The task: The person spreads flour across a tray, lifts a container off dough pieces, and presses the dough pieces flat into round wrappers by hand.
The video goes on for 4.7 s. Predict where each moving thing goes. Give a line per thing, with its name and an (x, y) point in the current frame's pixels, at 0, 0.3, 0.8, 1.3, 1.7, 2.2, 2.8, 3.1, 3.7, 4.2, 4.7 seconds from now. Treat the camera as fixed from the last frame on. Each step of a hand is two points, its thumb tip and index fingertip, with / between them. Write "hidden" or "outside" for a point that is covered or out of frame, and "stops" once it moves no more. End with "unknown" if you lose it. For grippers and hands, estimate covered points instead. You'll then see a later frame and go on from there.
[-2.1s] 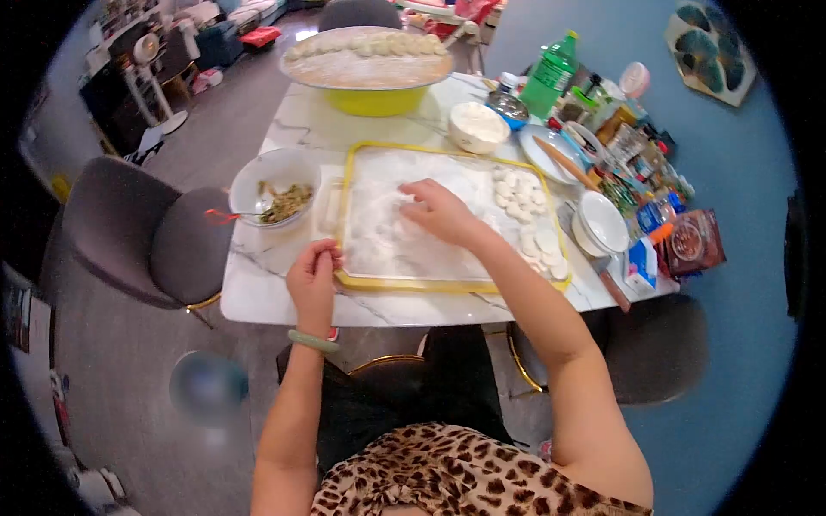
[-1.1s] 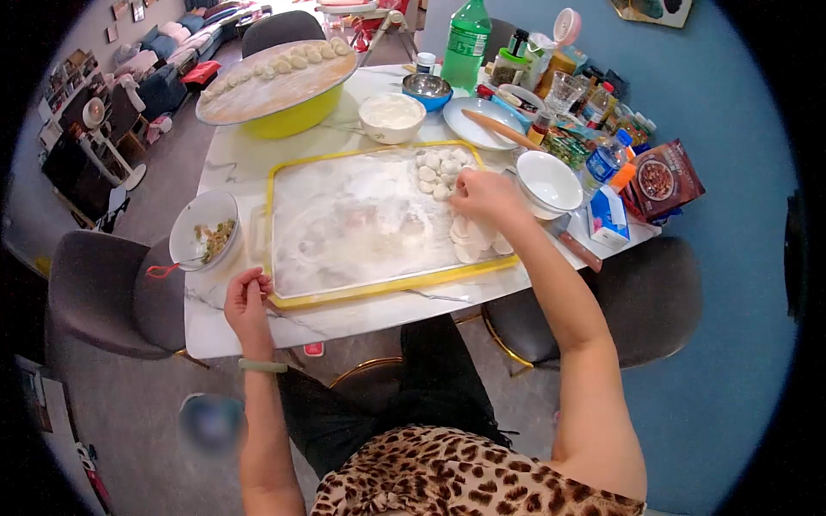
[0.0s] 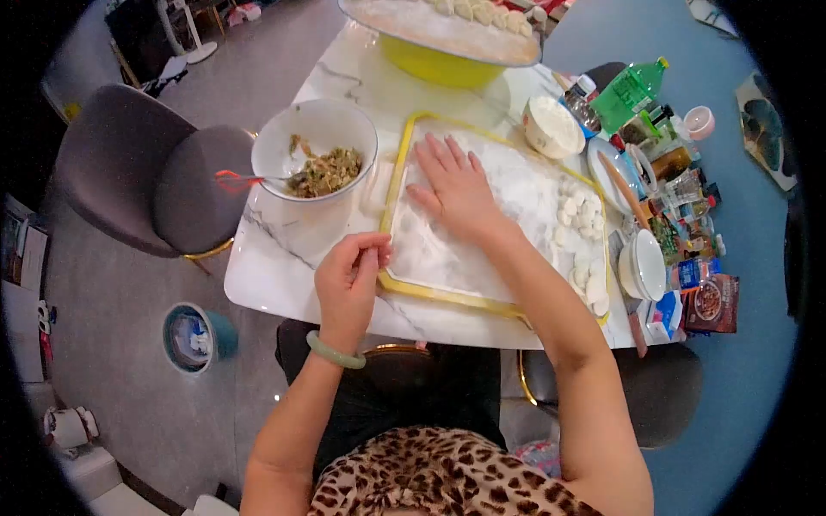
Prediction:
small white dough piece: (470, 194) (471, 192) (473, 187) (470, 194) (467, 199) (538, 266) hidden hidden hidden hidden hidden
small white dough piece: hidden hidden hidden hidden hidden hidden (552, 236) (514, 212) (508, 205) (503, 199) (495, 201)
right hand: (404, 167)/(412, 125) (424, 150)/(425, 113) (461, 165)/(466, 156) (412, 183)/(420, 141) (460, 165)/(456, 151) (542, 240)/(544, 229) (554, 223)/(552, 213) (515, 192)/(511, 184) (453, 170)/(466, 133) (499, 163)/(504, 158) (456, 152)/(469, 117)

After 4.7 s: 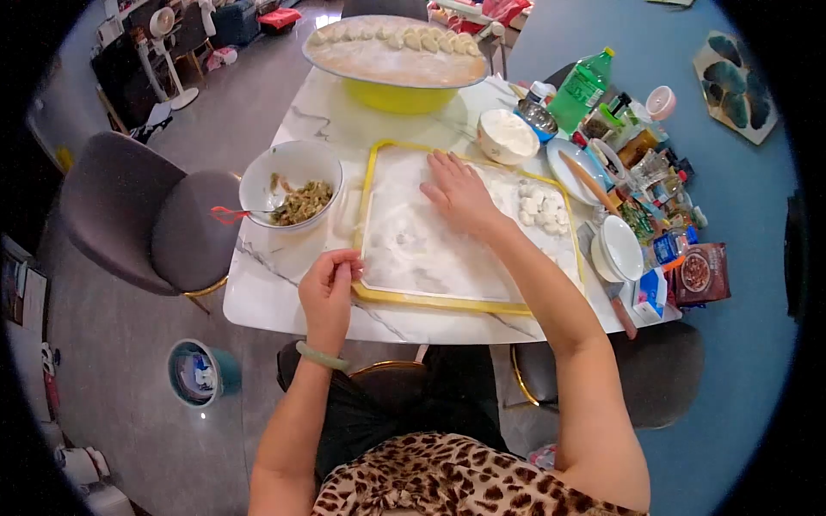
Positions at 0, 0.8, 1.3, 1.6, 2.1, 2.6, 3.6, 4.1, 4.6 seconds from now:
small white dough piece: (458, 208) (445, 213) (526, 259) hidden hidden hidden hidden hidden hidden
small white dough piece: hidden hidden hidden (528, 208) (457, 199) (451, 198) (439, 195) (438, 212) (437, 230)
right hand: (415, 168)/(424, 136) (453, 188)/(449, 173) (555, 210)/(554, 203) (529, 192)/(524, 182) (447, 178)/(448, 170) (389, 166)/(395, 134) (431, 139)/(437, 130) (402, 163)/(406, 136) (439, 202)/(435, 189)

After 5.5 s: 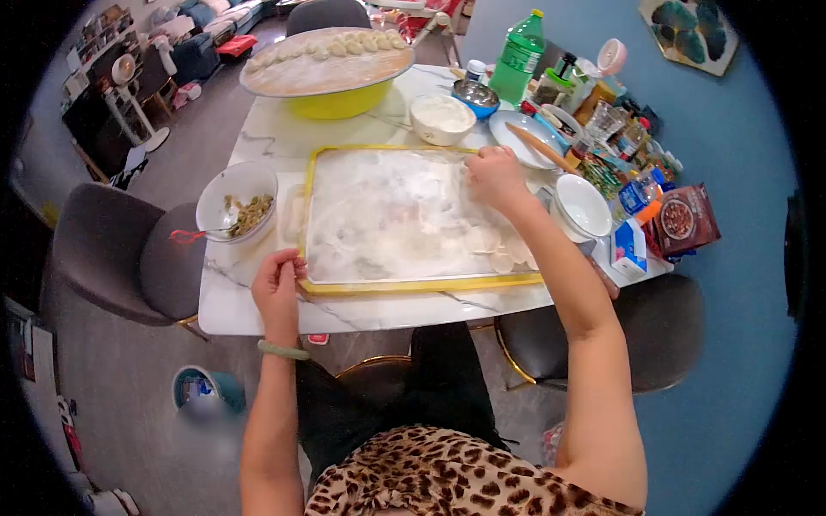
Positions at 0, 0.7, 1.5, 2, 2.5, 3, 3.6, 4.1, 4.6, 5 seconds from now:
white bowl with orange ring: (581, 208) (581, 208) (581, 208) (581, 208) (581, 208) (581, 208) (581, 208) (576, 211) (535, 161) (482, 166)
small white dough piece: (470, 170) (328, 243) (333, 245) (336, 223) (338, 230) (340, 237) (377, 246) stops
left hand: (277, 241)/(283, 232) (279, 240)/(285, 232) (262, 240)/(262, 227) (267, 241)/(271, 229) (267, 240)/(272, 231) (269, 239)/(275, 228) stops
right hand: (467, 155)/(461, 143) (328, 233)/(319, 220) (300, 190)/(295, 174) (329, 202)/(324, 189) (300, 236)/(300, 191) (333, 211)/(332, 201) (490, 166)/(487, 163) (574, 224)/(579, 219) (567, 130)/(552, 126) (510, 128)/(497, 126)

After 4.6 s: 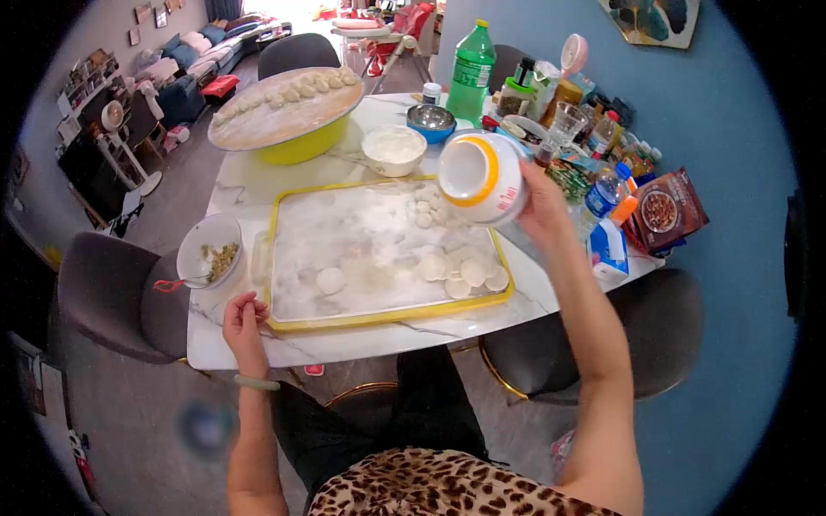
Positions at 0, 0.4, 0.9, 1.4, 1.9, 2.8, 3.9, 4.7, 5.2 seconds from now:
white bowl with orange ring: (483, 178) (437, 189) (449, 198) stops
left hand: (236, 283)/(242, 274) (238, 282)/(243, 274) (237, 282)/(242, 274) (238, 284)/(243, 275) (237, 284)/(242, 275) (335, 289)/(329, 256) (290, 283)/(287, 255) (309, 288)/(298, 253) (344, 298)/(338, 257)
right hand: (508, 141)/(495, 139) (458, 147)/(445, 147) (474, 167)/(467, 173) (404, 235)/(399, 216) (304, 300)/(307, 258) (346, 186)/(369, 163) (316, 302)/(318, 256) (343, 238)/(345, 223) (339, 228)/(322, 187)

